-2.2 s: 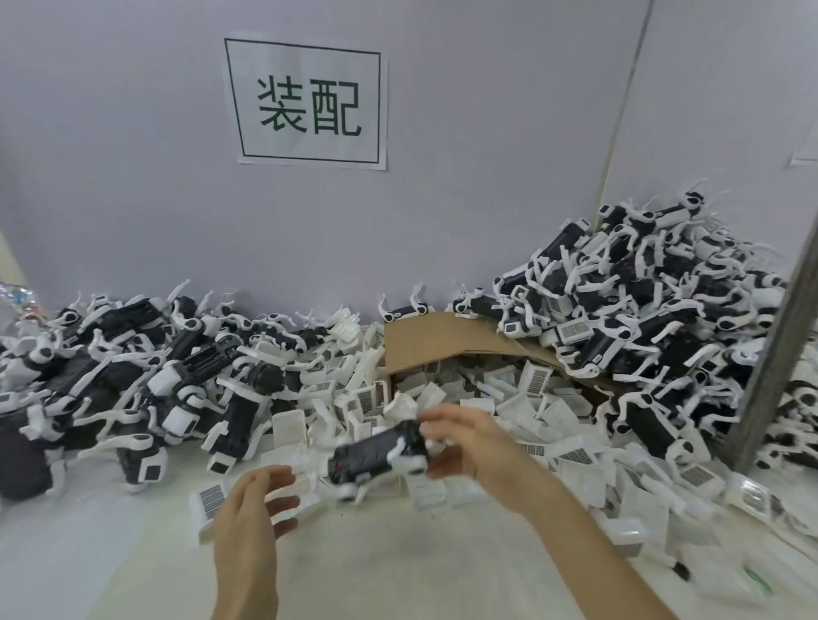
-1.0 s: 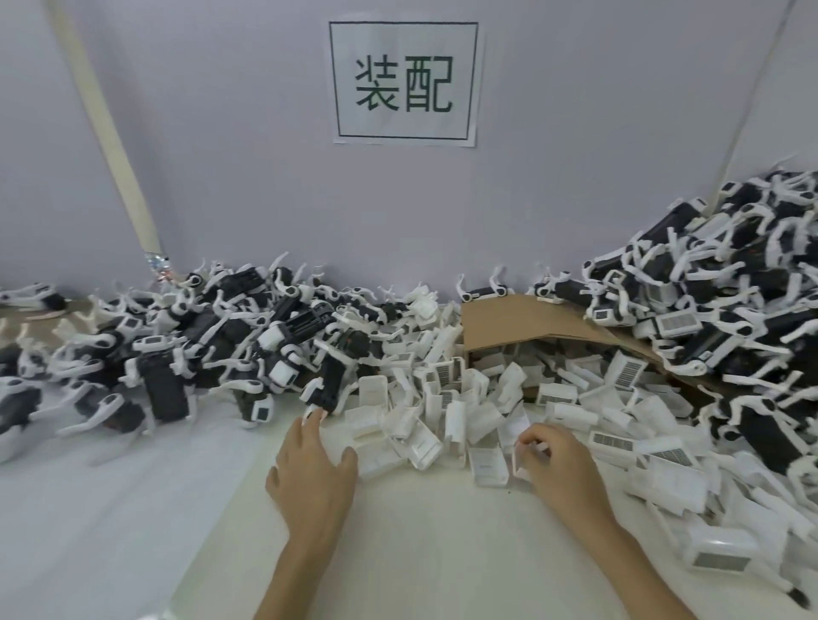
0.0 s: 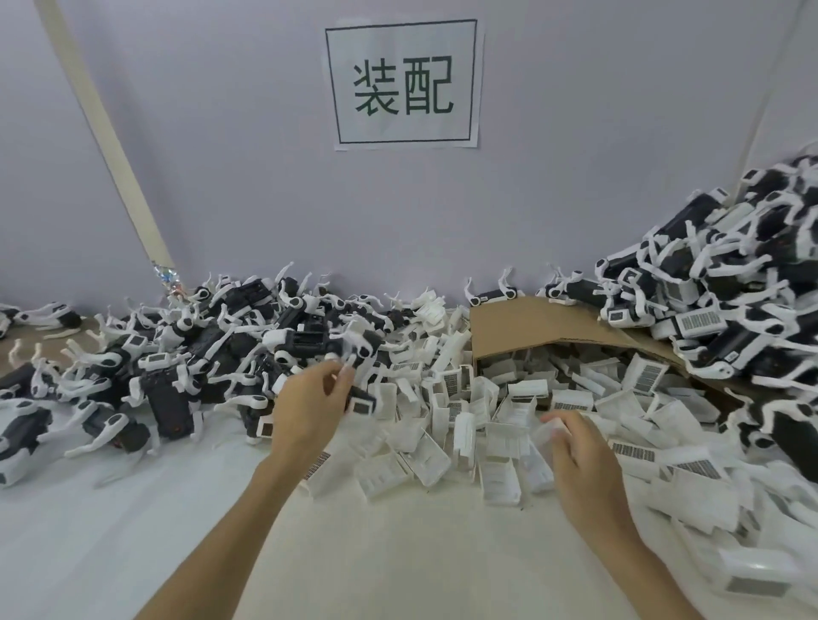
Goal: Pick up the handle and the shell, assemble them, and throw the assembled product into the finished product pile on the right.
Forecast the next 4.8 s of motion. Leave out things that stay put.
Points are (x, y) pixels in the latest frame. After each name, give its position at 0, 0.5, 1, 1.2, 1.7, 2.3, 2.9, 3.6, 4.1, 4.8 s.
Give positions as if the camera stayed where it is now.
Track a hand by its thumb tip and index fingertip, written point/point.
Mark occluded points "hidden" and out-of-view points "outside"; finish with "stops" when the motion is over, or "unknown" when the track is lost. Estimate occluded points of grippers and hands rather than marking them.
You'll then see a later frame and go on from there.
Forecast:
black toy body with white legs: (320, 345) (372, 429) (450, 465) (467, 484) (450, 465) (453, 463) (434, 462) (413, 455) (415, 459) (438, 470)
white shell with grid panel: (547, 437) (527, 438) (523, 440) (508, 442) (462, 452) (455, 447) (435, 455) (408, 454) (410, 462) (433, 476)
left hand: (348, 364)/(346, 389) (337, 415)/(359, 398) (419, 431)/(446, 435) (444, 448)/(461, 453) (435, 451)/(449, 446) (437, 453)/(444, 462) (430, 455)/(443, 454) (401, 437)/(413, 429) (410, 431)/(436, 429) (443, 446)/(464, 437)
right hand: (553, 430)/(539, 423) (527, 434)/(516, 412) (515, 444)/(503, 422) (505, 447)/(483, 419) (479, 462)/(449, 425) (477, 460)/(461, 440) (459, 476)/(440, 440) (435, 488)/(417, 438) (442, 473)/(440, 421) (435, 471)/(443, 466)

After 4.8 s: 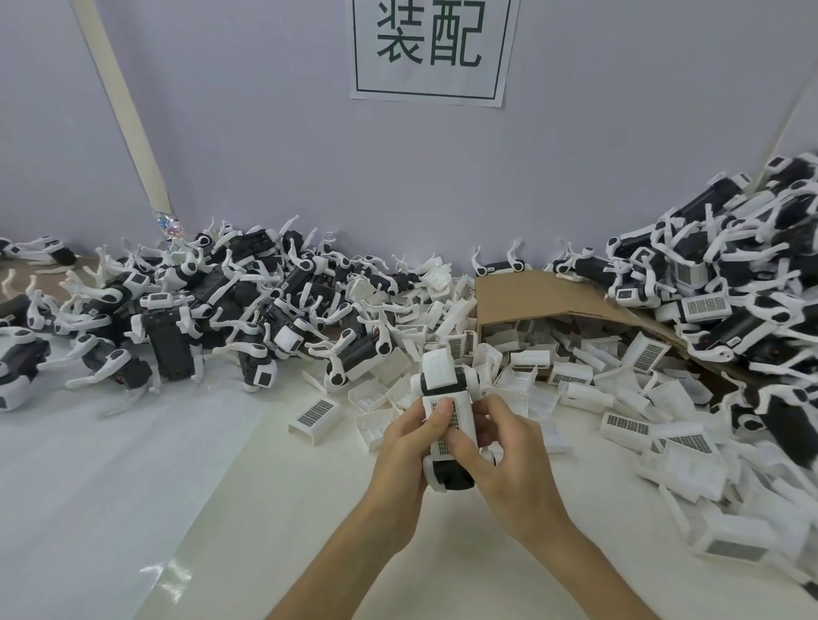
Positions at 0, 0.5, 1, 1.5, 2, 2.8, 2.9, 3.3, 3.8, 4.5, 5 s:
black toy body with white legs: (447, 422) (462, 427) (475, 422) (479, 410) (471, 411) (444, 407) (452, 410) (467, 409) (462, 421) (481, 443) (763, 84)
white shell with grid panel: (449, 423) (465, 437) (478, 424) (485, 419) (472, 407) (445, 408) (455, 415) (468, 423) (460, 440) (479, 440) (778, 74)
left hand: (455, 399)/(474, 395) (458, 402)/(472, 408) (483, 424)/(482, 395) (500, 447)/(494, 404) (467, 407)/(488, 397) (438, 394)/(463, 386) (455, 407)/(463, 383) (471, 428)/(473, 393) (447, 448)/(451, 384) (460, 411)/(459, 394) (370, 382)/(371, 372)
right hand: (445, 423)/(451, 420) (466, 409)/(450, 406) (479, 395)/(457, 415) (491, 388)/(449, 395) (512, 384)/(465, 397) (464, 418)/(453, 403) (458, 407)/(453, 399) (487, 403)/(464, 400) (449, 445)/(462, 386) (502, 403)/(491, 386) (799, 140)/(758, 142)

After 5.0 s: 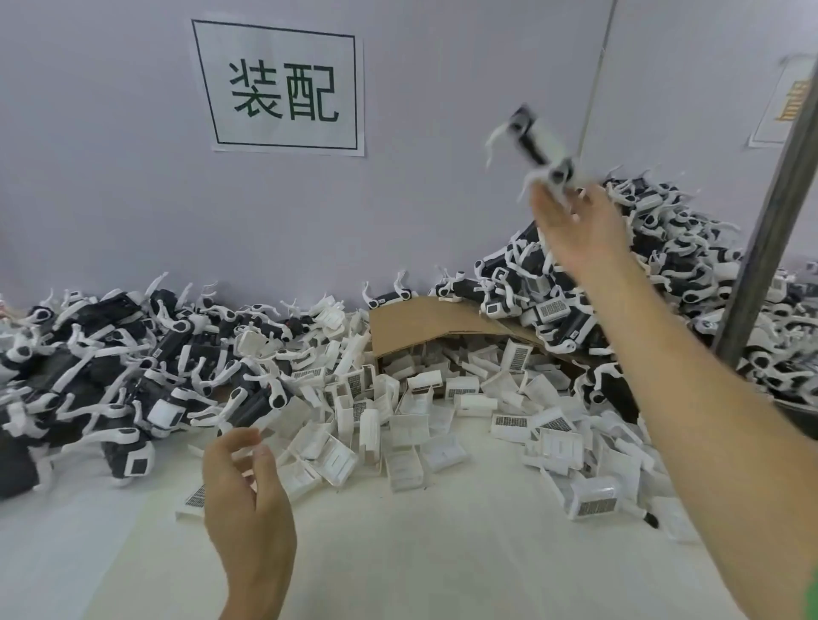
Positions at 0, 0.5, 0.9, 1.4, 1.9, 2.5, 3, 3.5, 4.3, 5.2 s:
black toy body with white legs: (539, 147) (627, 177) (627, 177) hidden hidden hidden hidden hidden hidden hidden
black and white toy body with shell: (253, 408) (253, 408) (253, 408) (253, 408) (263, 442) (252, 442) (247, 422) (341, 496) (415, 404) (484, 245)
white shell with grid panel: (442, 453) (442, 453) (427, 454) (426, 454) (425, 455) (430, 449) (413, 441) (387, 487) (427, 484) (427, 484)
black toy body with white legs: hidden hidden hidden hidden hidden (268, 479) (268, 479) (268, 479) (268, 479) (246, 470)
left hand: (261, 443)/(261, 432) (233, 470)/(191, 437) (277, 456)/(242, 429) (237, 445)/(191, 408) (235, 480)/(237, 467) (226, 447)/(241, 441) (215, 442)/(251, 421) (307, 439)/(321, 474) (244, 445)/(246, 444) (275, 453)/(248, 441)
right hand: (571, 186)/(549, 187) (415, 441)/(424, 413) (421, 457)/(417, 443) (418, 456)/(418, 446) (441, 444)/(431, 429) (435, 434)/(428, 434) (398, 447)/(405, 425) (357, 491)/(350, 427) (422, 415)/(409, 399) (485, 242)/(469, 228)

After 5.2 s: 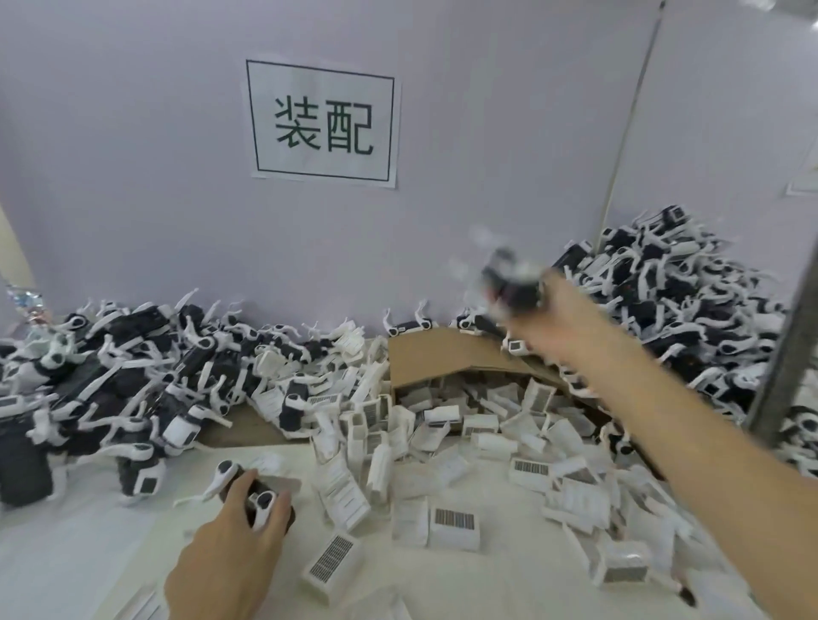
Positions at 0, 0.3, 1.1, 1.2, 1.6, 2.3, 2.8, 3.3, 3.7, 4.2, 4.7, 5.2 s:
black and white toy body with shell: (514, 284) (662, 224) hidden hidden hidden hidden hidden hidden hidden hidden hidden hidden
black toy body with white legs: (256, 499) (257, 498) (281, 474) (285, 466) (304, 462) (323, 469) (372, 490) (389, 493) (385, 492) (389, 490) (375, 498) (377, 501)
white shell with grid panel: (410, 522) (410, 522) (413, 506) (425, 494) (439, 474) (417, 485) (405, 490) (413, 488) (419, 481) (400, 492) (379, 498) (380, 498)
left hand: (286, 483)/(260, 467) (287, 487)/(260, 467) (312, 480)/(299, 449) (311, 475)/(302, 436) (296, 460)/(312, 447) (336, 507)/(294, 508) (381, 519)/(371, 458) (376, 537)/(396, 468) (376, 528)/(397, 464) (384, 523)/(397, 466) (383, 515)/(382, 467) (378, 515)/(381, 471)
right hand: (514, 281)/(498, 266) (534, 262)/(527, 264) (394, 505)/(393, 499) (403, 488)/(403, 490) (459, 444)/(424, 472) (415, 477)/(397, 451) (408, 481)/(402, 463) (417, 471)/(402, 475) (434, 461)/(420, 466) (416, 474)/(407, 481) (394, 485)/(384, 480) (381, 500)/(373, 479)

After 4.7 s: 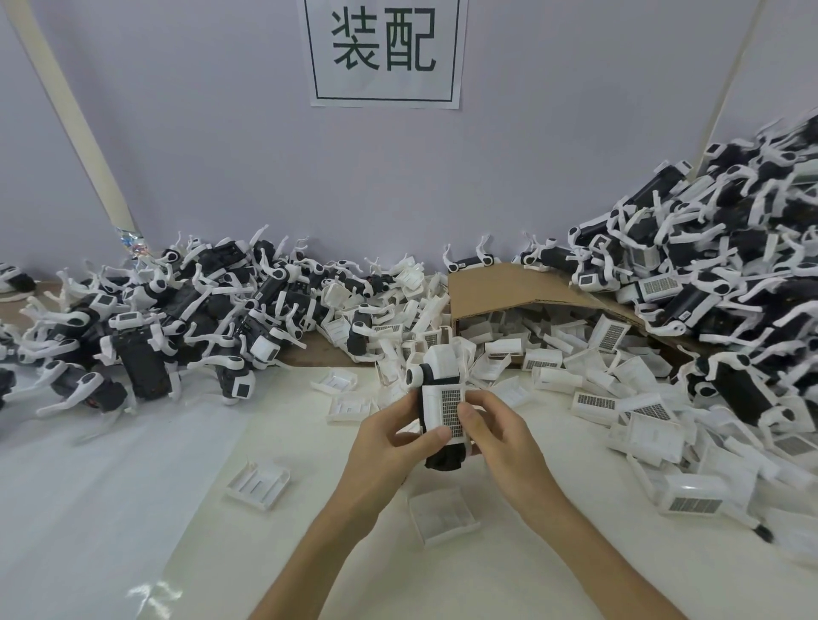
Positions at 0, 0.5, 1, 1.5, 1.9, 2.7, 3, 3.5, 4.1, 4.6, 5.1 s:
white shell with grid panel: (496, 449) (496, 449) (496, 449) (496, 449) (496, 449) (493, 457) (497, 437) (520, 443) (490, 405) (483, 392) (447, 447)
black toy body with white legs: (441, 409) (444, 411) (438, 405) (461, 454) outside (815, 132) hidden hidden hidden hidden hidden
white shell with grid panel: (444, 412) (444, 411) (439, 416) (460, 446) outside hidden hidden hidden hidden hidden hidden
black toy body with white legs: (234, 378) (234, 378) (234, 378) (234, 378) (234, 378) (234, 378) (234, 378) (234, 378) (257, 332) (436, 456) (436, 463)
left hand: (448, 425)/(446, 385) (443, 426)/(445, 389) (448, 432)/(445, 392) (381, 378)/(392, 379) (339, 377)/(366, 384) (356, 408)/(343, 392) (332, 393)/(339, 379) (270, 377)/(244, 342) (268, 336)/(259, 320) (401, 411)/(420, 445) (413, 419)/(433, 439)
right hand: (457, 402)/(447, 398) (446, 412)/(437, 395) (441, 420)/(468, 374) (487, 421)/(460, 408) (709, 113)/(688, 145) (463, 457)/(471, 425) (477, 418)/(476, 442) (517, 369)/(484, 427) (471, 412)/(478, 390) (481, 392)/(481, 380) (441, 442)/(431, 428)

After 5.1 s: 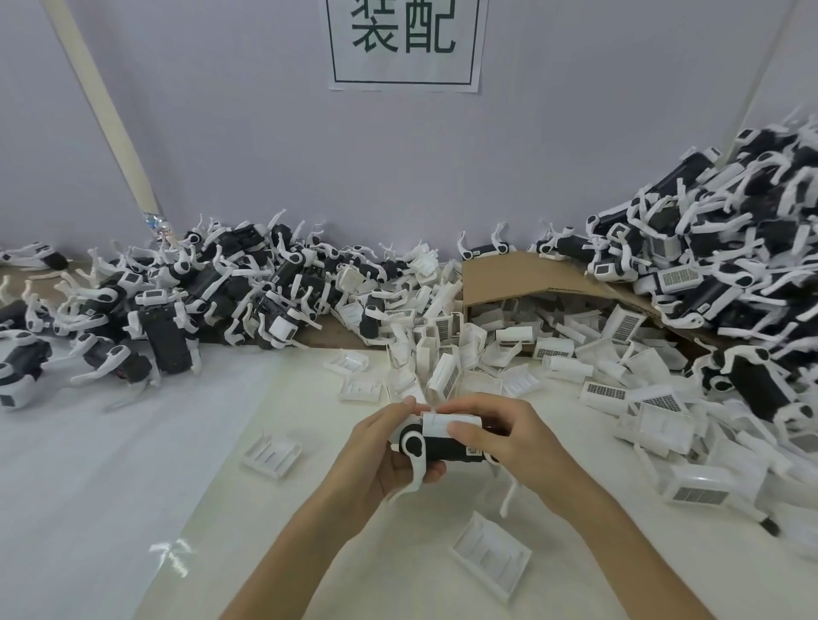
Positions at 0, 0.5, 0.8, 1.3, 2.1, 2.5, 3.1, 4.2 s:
white shell with grid panel: (451, 426) (440, 419) (440, 419) (436, 417) (435, 419) (442, 435) (435, 432) (552, 240)
black toy body with white legs: (441, 441) (439, 434) (437, 434) (432, 432) (433, 405) (456, 424) (450, 423) (548, 254)
left hand: (420, 398)/(439, 419) (403, 394)/(423, 409) (403, 387)/(420, 405) (396, 388)/(421, 411) (435, 443)/(430, 380) (441, 451)/(454, 396) (436, 452)/(450, 397) (344, 376)/(355, 372)
right hand: (446, 422)/(437, 408) (443, 457)/(428, 405) (437, 462)/(430, 403) (432, 456)/(433, 402) (441, 429)/(466, 353) (440, 447)/(457, 402) (440, 445)/(463, 409) (577, 250)/(551, 260)

